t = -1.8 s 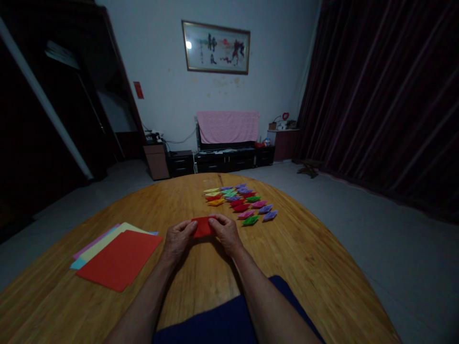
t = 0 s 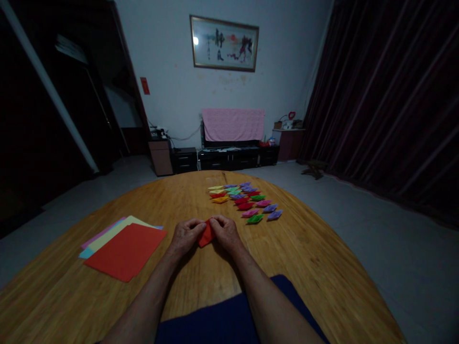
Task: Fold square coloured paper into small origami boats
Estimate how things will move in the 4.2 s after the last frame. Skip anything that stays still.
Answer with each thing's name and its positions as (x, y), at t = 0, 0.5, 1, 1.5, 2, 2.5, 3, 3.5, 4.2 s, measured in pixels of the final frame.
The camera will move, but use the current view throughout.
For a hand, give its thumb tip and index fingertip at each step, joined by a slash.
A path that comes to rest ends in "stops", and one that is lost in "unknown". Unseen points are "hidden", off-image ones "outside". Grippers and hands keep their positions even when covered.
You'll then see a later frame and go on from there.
folded red paper: (206, 235) (206, 240) (205, 233) (202, 229) (201, 228) (202, 225) (202, 224) (201, 222) (198, 220)
left hand: (208, 225)/(207, 229) (209, 226)/(208, 231) (205, 222)/(207, 225) (201, 219)/(201, 222) (199, 218)/(199, 221) (201, 216)/(201, 220) (201, 216)/(200, 219) (198, 214)/(198, 217) (195, 213)/(194, 217)
right hand: (211, 220)/(208, 225) (209, 223)/(206, 228) (206, 221)/(207, 223) (208, 220)/(208, 221) (208, 220)/(209, 222) (206, 221)/(207, 219) (206, 220)/(206, 222) (203, 224)/(206, 228) (198, 227)/(201, 230)

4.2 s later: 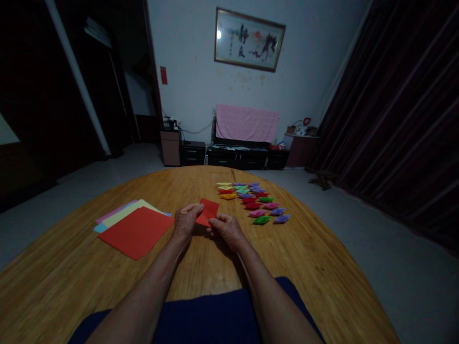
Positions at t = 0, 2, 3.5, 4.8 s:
folded red paper: (207, 212) (214, 204) (213, 207) (215, 216)
left hand: (205, 205)/(203, 209) (209, 207)/(208, 207) (214, 220)/(206, 226) (210, 217)/(204, 223)

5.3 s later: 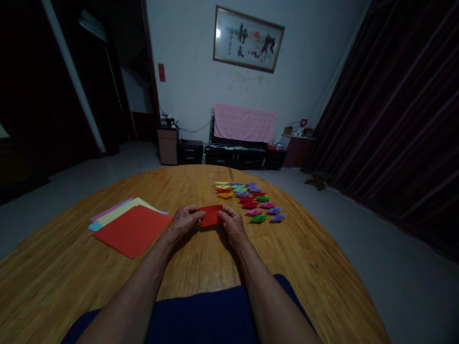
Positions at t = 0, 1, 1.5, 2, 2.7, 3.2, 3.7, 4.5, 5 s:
right hand: (218, 212)/(217, 208) (217, 214)/(216, 209) (217, 214)/(221, 205) (217, 212)/(215, 211) (217, 210)/(216, 210) (217, 211)/(216, 214) (217, 213)/(215, 215) stops

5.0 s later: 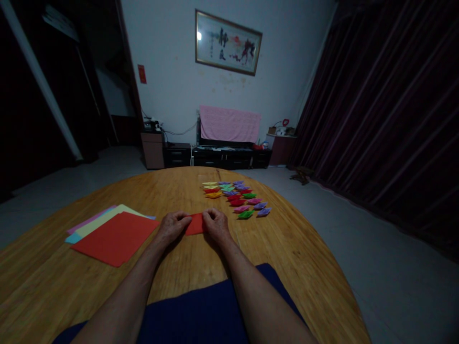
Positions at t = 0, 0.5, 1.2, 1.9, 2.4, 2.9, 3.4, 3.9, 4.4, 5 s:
left hand: (191, 218)/(191, 221) (192, 218)/(191, 221) (192, 218)/(192, 222) (193, 218)/(192, 222) (192, 219)/(192, 223) (194, 221)/(193, 209) (190, 221)/(194, 210) (192, 216)/(196, 207) stops

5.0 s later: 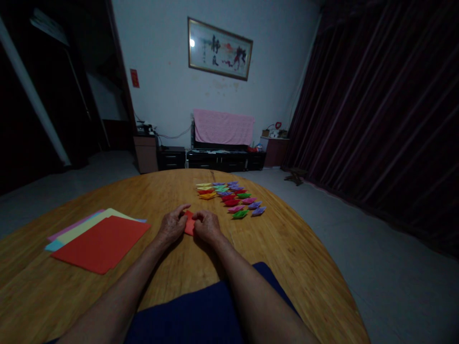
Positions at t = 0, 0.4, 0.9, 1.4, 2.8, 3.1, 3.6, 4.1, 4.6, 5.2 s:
folded red paper: (189, 224) (189, 224) (188, 225) (186, 223) (184, 223) (185, 220) (186, 218) (188, 215) (191, 210) (192, 210)
right hand: (199, 223)/(191, 220) (196, 220)/(190, 220) (195, 219)/(189, 218) (194, 216)/(188, 214) (191, 217)/(189, 210) (192, 217)/(189, 206) (194, 217)/(189, 206) (194, 215)/(191, 204) (198, 210)/(193, 203) (200, 211)/(194, 210)

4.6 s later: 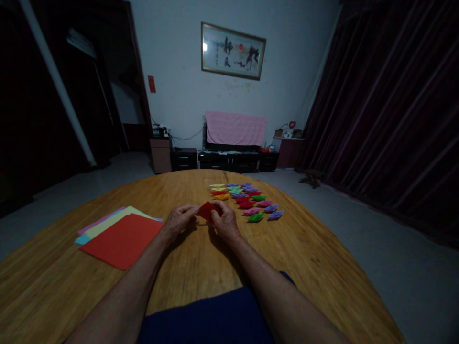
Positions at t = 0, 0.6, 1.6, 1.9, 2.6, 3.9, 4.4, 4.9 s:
folded red paper: (207, 211) (208, 211) (202, 216) (200, 217) (203, 220) (199, 215) stops
left hand: (202, 209)/(201, 212) (203, 216)/(202, 211) (199, 220)/(202, 209) (199, 218)/(200, 209) unknown
right hand: (213, 211)/(208, 205) (216, 213)/(209, 212) (209, 221)/(204, 219) (204, 222)/(202, 219) (210, 218)/(205, 218) (205, 230)/(201, 233) (208, 232)/(205, 236) (208, 231)/(207, 236)

